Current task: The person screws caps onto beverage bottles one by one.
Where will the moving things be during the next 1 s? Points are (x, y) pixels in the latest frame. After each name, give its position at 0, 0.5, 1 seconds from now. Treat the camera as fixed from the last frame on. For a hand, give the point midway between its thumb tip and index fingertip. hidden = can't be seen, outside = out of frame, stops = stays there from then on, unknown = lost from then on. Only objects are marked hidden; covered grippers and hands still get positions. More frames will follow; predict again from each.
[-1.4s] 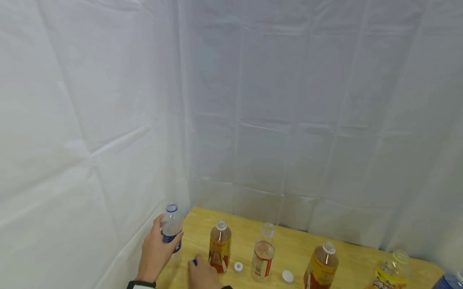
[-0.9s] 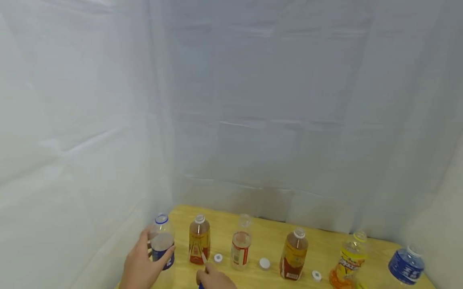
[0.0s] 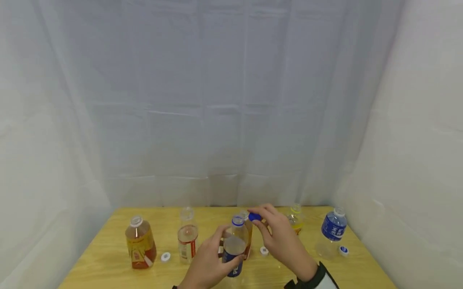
blue bottle cap: (255, 217) (243, 216) (241, 216)
right hand: (243, 215) (230, 213) (231, 210)

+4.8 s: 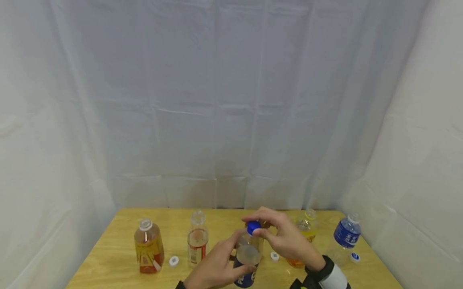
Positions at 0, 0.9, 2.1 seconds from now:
left hand: (246, 240) (245, 240) (245, 251)
right hand: (241, 222) (243, 227) (240, 239)

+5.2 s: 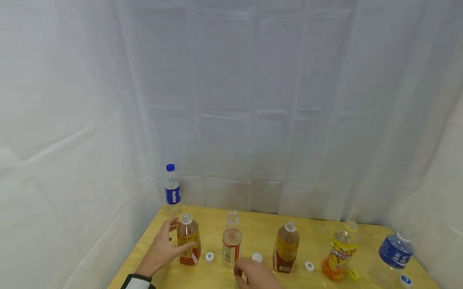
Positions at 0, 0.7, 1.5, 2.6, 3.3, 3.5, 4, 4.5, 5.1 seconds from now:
tea bottle with amber and red label: (189, 241) (177, 255) (215, 264) (274, 260) stops
white cap with printed mark: (209, 257) (207, 254) (260, 276) (282, 229) (282, 228) (283, 226) (284, 228) stops
left hand: (182, 224) (177, 242) (215, 249) (273, 244) (274, 244) stops
right hand: (230, 274) (201, 262) (246, 271) (270, 224) (270, 223) (268, 221) (268, 222) (268, 226) (271, 226)

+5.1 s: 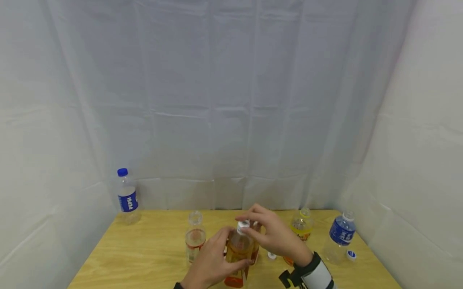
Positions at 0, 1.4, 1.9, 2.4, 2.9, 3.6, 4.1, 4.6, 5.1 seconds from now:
tea bottle with amber and red label: (239, 257) (236, 254) (237, 254) (236, 254) (234, 252) (234, 255) (232, 250) (231, 254) (224, 256)
white cap with printed mark: (243, 226) (240, 223) (242, 222) (240, 223) (241, 221) (239, 224) (241, 219) (236, 224) (230, 225)
left hand: (239, 240) (236, 235) (237, 237) (235, 235) (235, 236) (235, 236) (233, 236) (231, 238) (224, 240)
right hand: (232, 222) (230, 219) (231, 221) (229, 221) (229, 219) (226, 222) (229, 217) (222, 222) (219, 222)

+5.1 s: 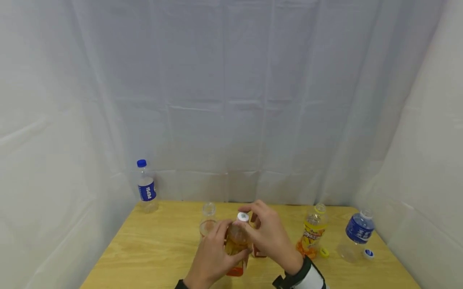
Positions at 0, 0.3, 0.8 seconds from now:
tea bottle with amber and red label: (237, 247) (205, 249) (167, 201)
white cap with printed mark: (242, 218) (208, 218) (166, 178)
left hand: (237, 232) (204, 229) (161, 192)
right hand: (231, 214) (243, 211) (253, 218)

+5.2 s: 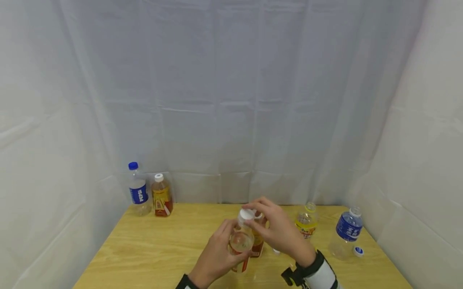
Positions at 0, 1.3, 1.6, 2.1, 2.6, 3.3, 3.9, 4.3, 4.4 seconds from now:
clear bottle with red and white label: (242, 243) (242, 249) stops
plain white cap: (247, 214) (245, 220) stops
right hand: (237, 212) (234, 218) (234, 219) (235, 223) (234, 219) stops

